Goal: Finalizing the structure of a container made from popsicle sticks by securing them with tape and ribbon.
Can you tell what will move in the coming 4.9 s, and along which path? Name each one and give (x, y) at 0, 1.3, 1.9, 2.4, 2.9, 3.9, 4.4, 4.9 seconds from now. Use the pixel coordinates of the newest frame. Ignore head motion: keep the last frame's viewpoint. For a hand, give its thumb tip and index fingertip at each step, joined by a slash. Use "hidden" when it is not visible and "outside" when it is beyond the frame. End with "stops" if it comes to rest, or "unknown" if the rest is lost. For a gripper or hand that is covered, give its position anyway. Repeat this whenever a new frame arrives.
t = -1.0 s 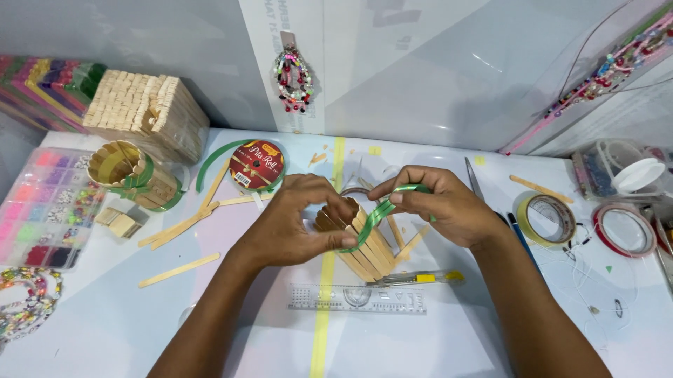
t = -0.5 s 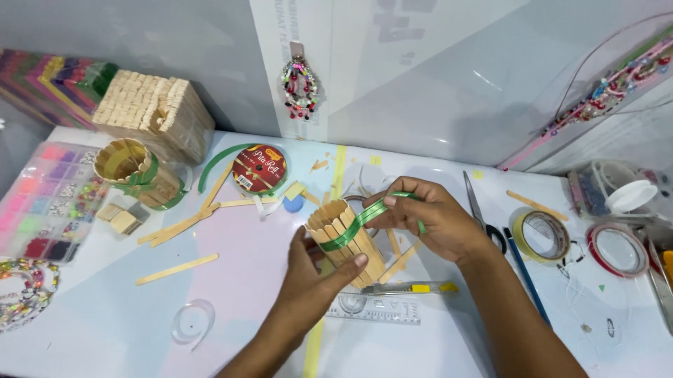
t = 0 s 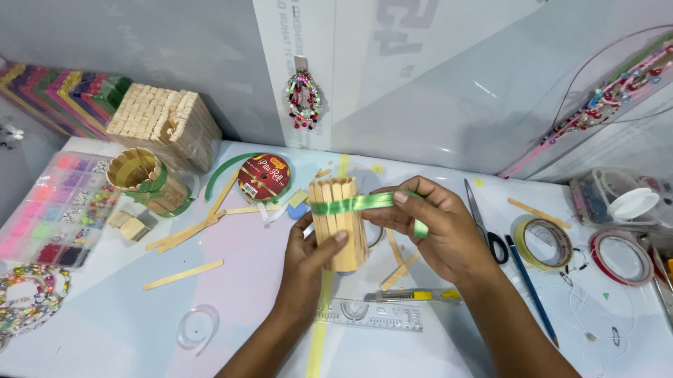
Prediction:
popsicle stick container: (339, 225) (313, 223) (318, 248) (320, 260) (326, 258) (301, 246) (283, 261) (281, 271)
green satin ribbon strip: (368, 202) (361, 233) (354, 249) (352, 260) (352, 261) (323, 265) (323, 275) (321, 286)
left hand: (342, 234)/(321, 212) (335, 266)/(345, 224) (328, 298)/(354, 238) (327, 313)/(360, 261) (325, 315)/(363, 266) (291, 272)/(341, 223) (282, 254)/(313, 226) (286, 249)/(313, 224)
right hand: (395, 196)/(391, 202) (408, 231)/(411, 230) (396, 219)/(390, 218) (380, 223)/(376, 226) (374, 220)/(368, 226) (361, 268)/(358, 254) (355, 264)/(349, 257) (349, 263)/(348, 261)

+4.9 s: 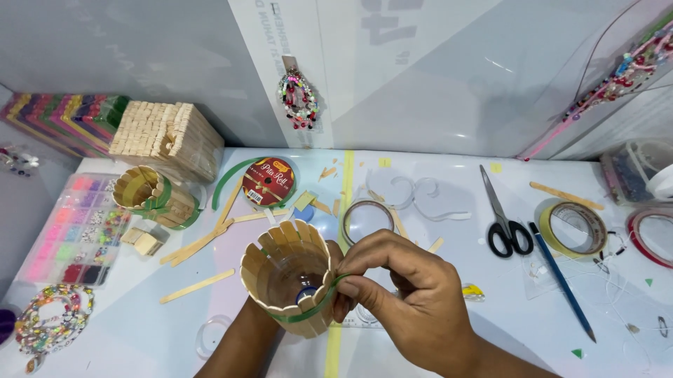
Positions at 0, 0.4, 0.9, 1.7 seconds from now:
popsicle stick container: (291, 277) (294, 279) (297, 277) (348, 222)
green satin ribbon strip: (313, 310) (313, 313) (309, 309) (351, 223)
left hand: (295, 254)/(321, 226) (295, 254)/(320, 228) (301, 252)/(335, 217) (307, 220)/(346, 209)
right hand: (342, 282)/(342, 279) (343, 282)/(343, 279) (344, 280)/(344, 281) (380, 222)/(382, 227)

